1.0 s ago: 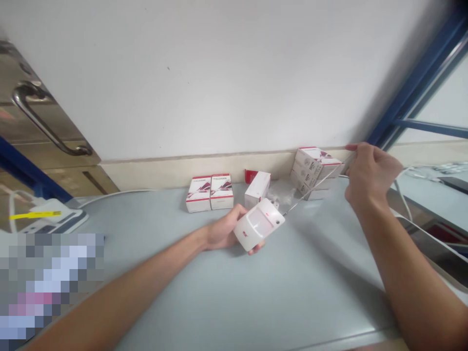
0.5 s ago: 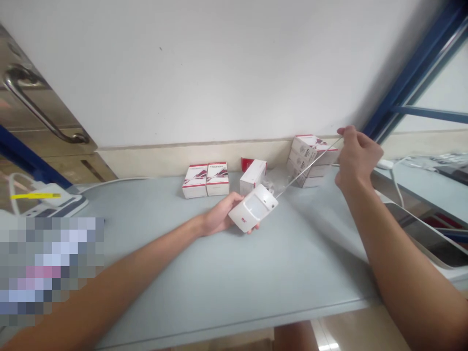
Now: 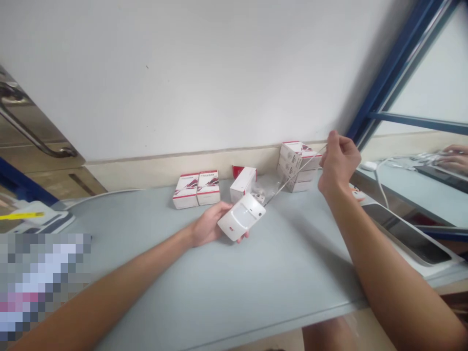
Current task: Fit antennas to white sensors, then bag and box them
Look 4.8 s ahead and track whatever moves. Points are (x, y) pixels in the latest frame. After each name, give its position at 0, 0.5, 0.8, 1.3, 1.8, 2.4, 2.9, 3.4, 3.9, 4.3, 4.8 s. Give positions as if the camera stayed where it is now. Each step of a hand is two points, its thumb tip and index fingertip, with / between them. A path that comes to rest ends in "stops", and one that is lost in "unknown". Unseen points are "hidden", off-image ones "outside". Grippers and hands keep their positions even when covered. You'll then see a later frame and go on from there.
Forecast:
white sensor with telescopic antenna: (241, 217) (236, 217) (234, 214) (228, 210) (227, 206) (227, 204) (228, 206) (229, 206) stops
clear plastic bag: (268, 185) (268, 185) (268, 185) (268, 185) (268, 185) (268, 185) (271, 165) (266, 178) (265, 177) (266, 177) (263, 182)
left hand: (232, 205)/(250, 222) (227, 207)/(247, 211) (224, 205)/(243, 210) (218, 202)/(238, 205) (219, 199)/(236, 199) (219, 199)/(235, 197) (221, 199)/(238, 199) (221, 198)/(237, 198) (223, 200)/(239, 203) (225, 200)/(242, 190) (224, 201)/(241, 202)
right hand: (334, 132)/(330, 141) (322, 136)/(321, 144) (298, 144)/(298, 155) (255, 177)/(257, 181) (245, 187)/(245, 192) (261, 189)/(265, 178) (285, 154)/(286, 157) (274, 170)/(275, 169) (271, 170)/(272, 169) (270, 170)/(272, 170) (268, 172)/(269, 174)

